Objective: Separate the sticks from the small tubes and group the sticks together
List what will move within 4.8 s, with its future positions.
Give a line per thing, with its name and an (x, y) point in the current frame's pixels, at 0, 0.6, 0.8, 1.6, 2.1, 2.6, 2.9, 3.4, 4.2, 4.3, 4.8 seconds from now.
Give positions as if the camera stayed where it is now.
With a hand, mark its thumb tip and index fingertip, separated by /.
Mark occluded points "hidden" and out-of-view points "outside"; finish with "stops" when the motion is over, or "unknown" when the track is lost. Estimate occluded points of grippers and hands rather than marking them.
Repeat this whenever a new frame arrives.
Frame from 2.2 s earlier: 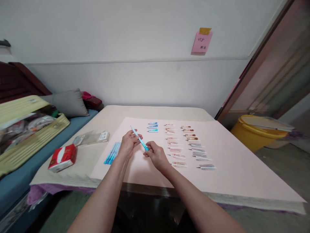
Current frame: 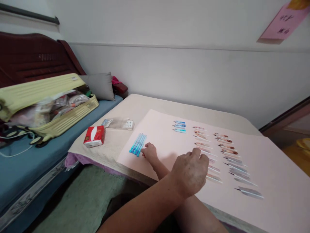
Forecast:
white pen refill stick: (179, 132) (179, 132) (179, 132) (179, 132) (179, 132) (179, 132) (179, 132) (179, 132) (185, 139) (185, 140) (181, 142)
blue pen rear tube with clip: (182, 130) (182, 130) (182, 130) (182, 130) (182, 130) (182, 130) (182, 130) (182, 130) (184, 134) (182, 139) (177, 153)
left hand: (199, 167)/(203, 163) (199, 167)/(202, 162) (199, 167)/(202, 163) (199, 167)/(202, 163) (192, 162)/(193, 160) (189, 163)/(191, 161) (183, 166)/(183, 164) (188, 150)/(188, 151) (182, 133)/(183, 133) (181, 137)/(182, 137) (175, 151)/(180, 150)
right hand: (143, 151)/(144, 146) (139, 155)/(142, 148) (140, 157)/(141, 149) (141, 155)/(141, 149) (144, 155)/(147, 150) (183, 161)/(182, 159) (201, 159)/(200, 158) (209, 162)/(208, 160) (210, 156)/(210, 155) (211, 157)/(210, 155) (210, 161)/(207, 159)

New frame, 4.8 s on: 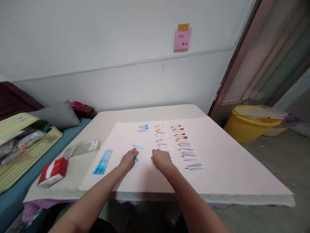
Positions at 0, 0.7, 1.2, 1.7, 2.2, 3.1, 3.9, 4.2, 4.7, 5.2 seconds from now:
white pen refill stick: (139, 148) (135, 148) (136, 149) (120, 158) (115, 154) stops
blue pen rear tube with clip: (136, 159) (127, 157) (127, 157) (127, 157) (131, 155) (121, 159) (120, 158) stops
left hand: (134, 158)/(139, 155) (124, 158)/(122, 157) (119, 157)/(117, 155) (121, 157)/(121, 157) (116, 153)/(115, 153) (111, 150)/(110, 152) (116, 152)/(117, 154) stops
right hand: (154, 157)/(154, 155) (139, 153)/(140, 154) (142, 153)/(142, 153) (125, 160)/(127, 164) (135, 157)/(136, 155) (128, 161)/(128, 161) (127, 160)/(127, 162) stops

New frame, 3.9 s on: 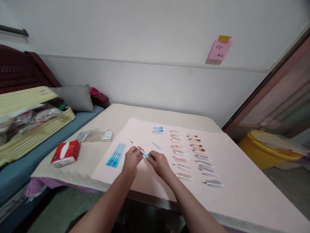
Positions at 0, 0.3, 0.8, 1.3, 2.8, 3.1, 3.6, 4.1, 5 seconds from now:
left hand: (142, 147)/(141, 149) (142, 147)/(141, 149) (141, 147)/(140, 148) (142, 147)/(141, 148) (140, 145)/(142, 148) (139, 145)/(138, 146) (136, 142)/(135, 145) stops

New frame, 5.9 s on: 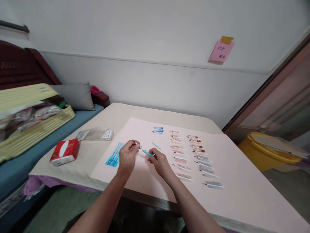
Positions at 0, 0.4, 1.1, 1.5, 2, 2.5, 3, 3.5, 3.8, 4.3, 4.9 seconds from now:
white pen refill stick: (139, 146) (138, 146) (135, 145) (134, 146) (143, 149) (138, 148) (148, 152) (184, 139) (182, 137) (181, 137) (161, 146)
blue pen rear tube with clip: (148, 153) (147, 153) (145, 153) (145, 155) (150, 162) (152, 154) (158, 155) (191, 148) (189, 152) (188, 152) (172, 151)
pale blue tapered pen tube: (156, 146) (156, 146) (156, 146) (156, 146) (156, 146) (156, 146) (156, 146) (162, 145) (158, 145) (151, 145) (141, 145)
left hand: (139, 144)/(139, 144) (138, 143)/(138, 144) (140, 144)/(139, 146) (140, 145)/(137, 147) (147, 151)/(145, 153) (141, 148)/(140, 148) (149, 151)/(149, 152) (164, 146)/(162, 145) (158, 150)/(158, 148) (159, 148)/(157, 146) (143, 145)/(142, 144)
right hand: (152, 158)/(149, 157) (151, 158)/(149, 157) (150, 158)/(147, 157) (150, 152)/(147, 155) (146, 157)/(146, 160) (149, 153)/(149, 156) (155, 157)/(157, 161) (187, 146)/(187, 148) (186, 146)/(186, 148) (185, 146)/(186, 148) (168, 154)/(169, 156)

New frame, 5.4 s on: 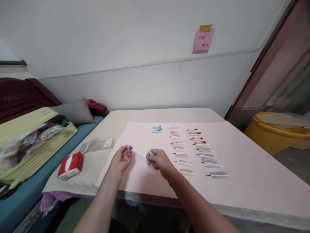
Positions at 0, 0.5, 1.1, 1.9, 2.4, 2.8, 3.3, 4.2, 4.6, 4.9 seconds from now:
white pen refill stick: (138, 153) (138, 153) (140, 153) (144, 154) (143, 155) (143, 156) (144, 155) hidden hidden hidden
blue pen rear tube with clip: (151, 153) (152, 154) (153, 154) (153, 153) (151, 154) (150, 154) (151, 154) (149, 157) (149, 158) (151, 161)
pale blue tapered pen tube: (129, 148) (128, 147) (129, 147) (138, 150) (138, 151) (138, 150) (138, 151) (139, 150) stops
left hand: (128, 147)/(128, 146) (127, 147)/(127, 147) (130, 146)/(130, 147) (139, 149)/(137, 151) (140, 150)/(139, 151) (140, 149)/(139, 151) (139, 150)/(137, 150) (142, 151)/(143, 152) (144, 152)/(145, 153) (145, 152)/(147, 152)

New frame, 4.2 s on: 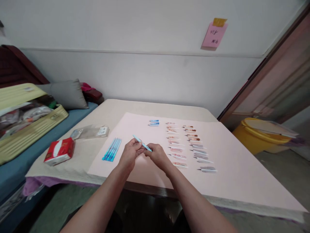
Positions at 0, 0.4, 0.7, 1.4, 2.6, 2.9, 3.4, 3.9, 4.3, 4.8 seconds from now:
blue pen rear tube with clip: (148, 148) (148, 149) (151, 152) (148, 153) (148, 154) stops
right hand: (146, 151)/(146, 154) (146, 152)/(145, 156) (146, 147)/(146, 150) (146, 144)/(142, 150) (144, 146)/(143, 150) stops

